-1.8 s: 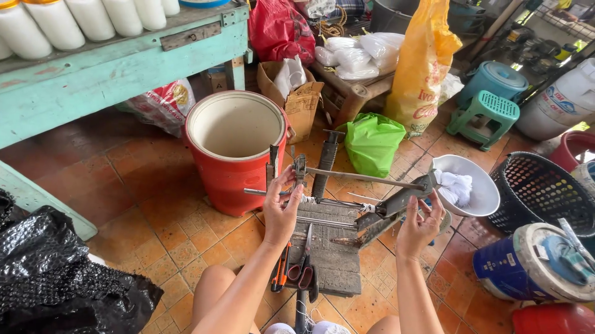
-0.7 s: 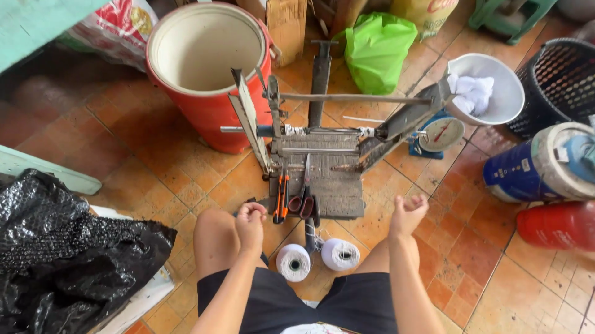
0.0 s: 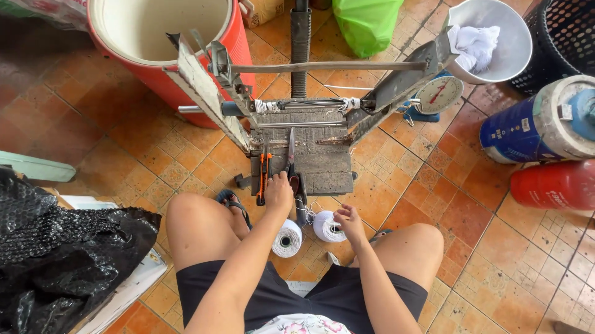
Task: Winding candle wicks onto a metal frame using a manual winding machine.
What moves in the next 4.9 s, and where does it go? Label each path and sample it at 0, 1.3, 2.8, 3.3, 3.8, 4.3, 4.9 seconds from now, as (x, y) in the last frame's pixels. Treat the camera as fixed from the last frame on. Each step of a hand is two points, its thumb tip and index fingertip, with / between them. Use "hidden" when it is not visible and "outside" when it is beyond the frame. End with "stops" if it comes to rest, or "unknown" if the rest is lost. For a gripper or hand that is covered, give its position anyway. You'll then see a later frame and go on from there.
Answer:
red and black handled scissors: (291, 165) (355, 215) (251, 148) stops
left hand: (288, 187)/(285, 180) (354, 242)/(353, 230) (284, 182)/(289, 177) (320, 188)/(329, 186) (343, 188)/(351, 187) (339, 194)/(346, 192) (338, 225)/(343, 203)
right hand: (333, 214)/(343, 205) (354, 222)/(346, 213) (372, 211)/(379, 214) (329, 227)/(338, 224) (324, 222)/(326, 220) (317, 224)/(321, 224) (361, 212)/(344, 203)

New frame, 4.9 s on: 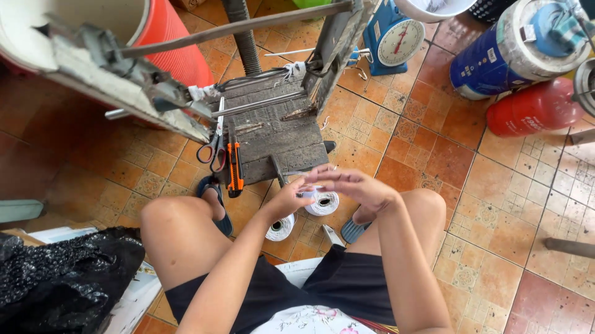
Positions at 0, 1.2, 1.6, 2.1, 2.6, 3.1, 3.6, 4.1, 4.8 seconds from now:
spool of white wick string: (322, 200) (322, 200) (315, 197) (319, 195) (337, 213) (341, 209) (355, 224) (318, 201) (330, 207)
strand of white wick string: hidden hidden hidden hidden hidden hidden (315, 201) (292, 180) (286, 181)
left hand: (314, 203)/(314, 179) (292, 201)/(289, 189) (292, 210)/(294, 202) (292, 206)/(295, 199) (313, 213)/(320, 181) (303, 212)/(307, 201) (302, 196)/(299, 206) (284, 158)/(293, 163) (268, 171)/(278, 174)
right hand: (325, 187)/(307, 180) (335, 192)/(338, 183) (303, 219)/(309, 204) (319, 208)/(322, 199) (361, 240)/(350, 222) (357, 227)/(346, 210) (387, 252)/(373, 236) (331, 224)/(327, 210) (349, 208)/(348, 197)

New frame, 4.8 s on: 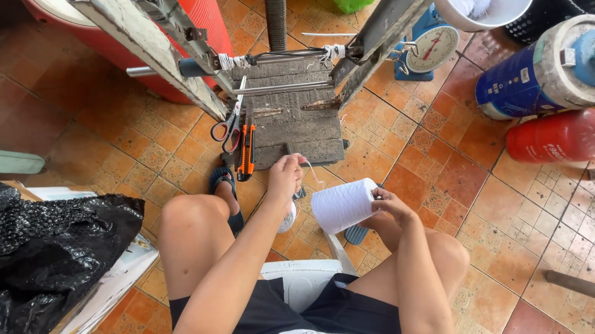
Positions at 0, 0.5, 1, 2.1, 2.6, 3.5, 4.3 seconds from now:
spool of white wick string: (344, 205) (358, 191) (330, 195) stops
strand of white wick string: (311, 170) (320, 201) (360, 176) (351, 167) (345, 185) (405, 149) (377, 161)
left hand: (294, 157)/(304, 161) (304, 213)/(303, 232) (365, 192)/(367, 207) (344, 165)/(341, 179) (339, 182)/(341, 191) (287, 207)/(292, 197) (318, 184)/(314, 182)
right hand: (367, 209)/(366, 198) (353, 196)/(366, 189) (325, 201)/(334, 197) (356, 164)/(353, 181) (351, 172)/(337, 163) (432, 135)/(423, 137) (386, 159)/(376, 161)

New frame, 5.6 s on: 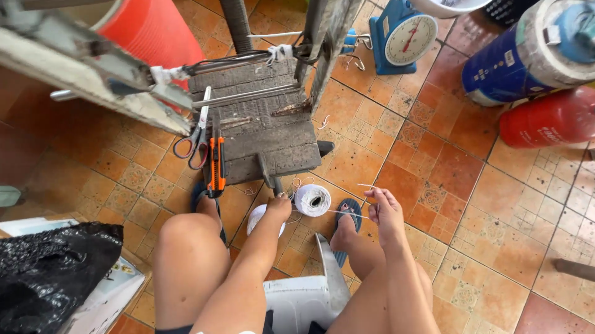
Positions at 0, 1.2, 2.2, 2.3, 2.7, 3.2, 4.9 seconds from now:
strand of white wick string: (358, 214) (360, 203) (283, 217) (259, 206) (222, 143) (235, 153) (311, 265)
left hand: (286, 207)/(287, 206) (297, 191)/(295, 182) (248, 220)/(261, 188) (229, 211)/(243, 181) (223, 130)/(236, 136) (239, 149)/(250, 151) (190, 276)/(213, 282)
right hand: (378, 190)/(370, 192) (392, 169)/(383, 174) (297, 193)/(291, 204) (278, 178)/(273, 190) (214, 143)/(213, 156) (247, 172)/(243, 179) outside

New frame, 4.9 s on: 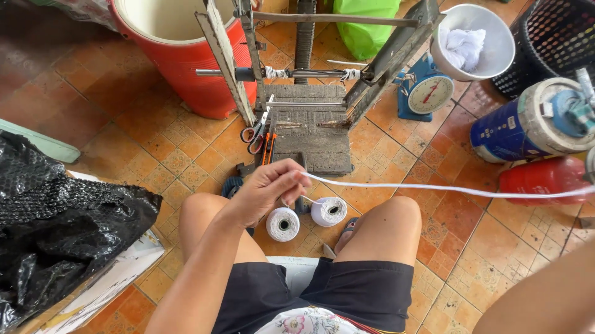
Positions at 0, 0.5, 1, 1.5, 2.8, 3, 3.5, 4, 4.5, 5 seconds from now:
strand of white wick string: (372, 185) (322, 133) (306, 96) (310, 114) (303, 119) (302, 118) (305, 116) (305, 109) stops
left hand: (300, 174)/(310, 183) (326, 146)/(328, 137) (304, 94)/(303, 102) (309, 102)/(306, 109) (308, 123)/(304, 125) (304, 126)/(300, 127) (302, 117)/(303, 116) (303, 111)/(301, 109) (303, 110)/(308, 106) (311, 107)/(308, 109)
right hand: (568, 148)/(554, 134) (320, 136)/(313, 131) (311, 116)/(320, 112) (308, 114)/(307, 113) (309, 121)/(305, 121) (301, 116)/(299, 117) (306, 118)/(305, 124) (306, 116)/(305, 118) (309, 111)/(310, 111) (309, 113)/(310, 113)

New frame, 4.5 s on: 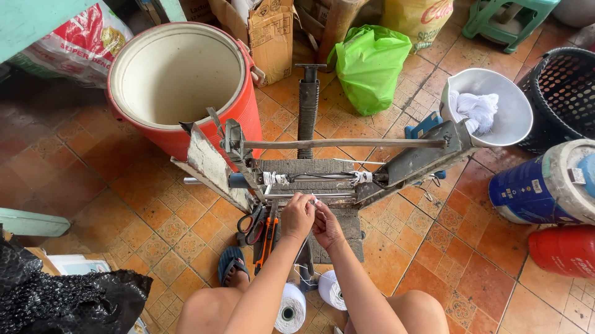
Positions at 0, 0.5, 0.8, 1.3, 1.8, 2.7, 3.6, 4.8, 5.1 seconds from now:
strand of white wick string: (313, 199) (313, 198) (314, 199) (313, 200) (311, 197) (309, 208) (320, 209) (311, 212) (311, 191)
left hand: (308, 204)/(314, 200) (317, 202)/(314, 204) (310, 202)/(311, 204) (314, 203)/(312, 203) (308, 192)/(308, 192) (312, 205)/(314, 208) (294, 206)/(302, 206) (298, 209)/(304, 211) (309, 200)/(301, 189)
right hand: (315, 204)/(316, 201) (314, 205)/(315, 204) (315, 204)/(315, 201) (315, 207)/(315, 204) (314, 205)/(312, 202) (309, 217)/(306, 227) (345, 217)/(341, 219) (319, 183)/(319, 186) (316, 192)/(315, 199)

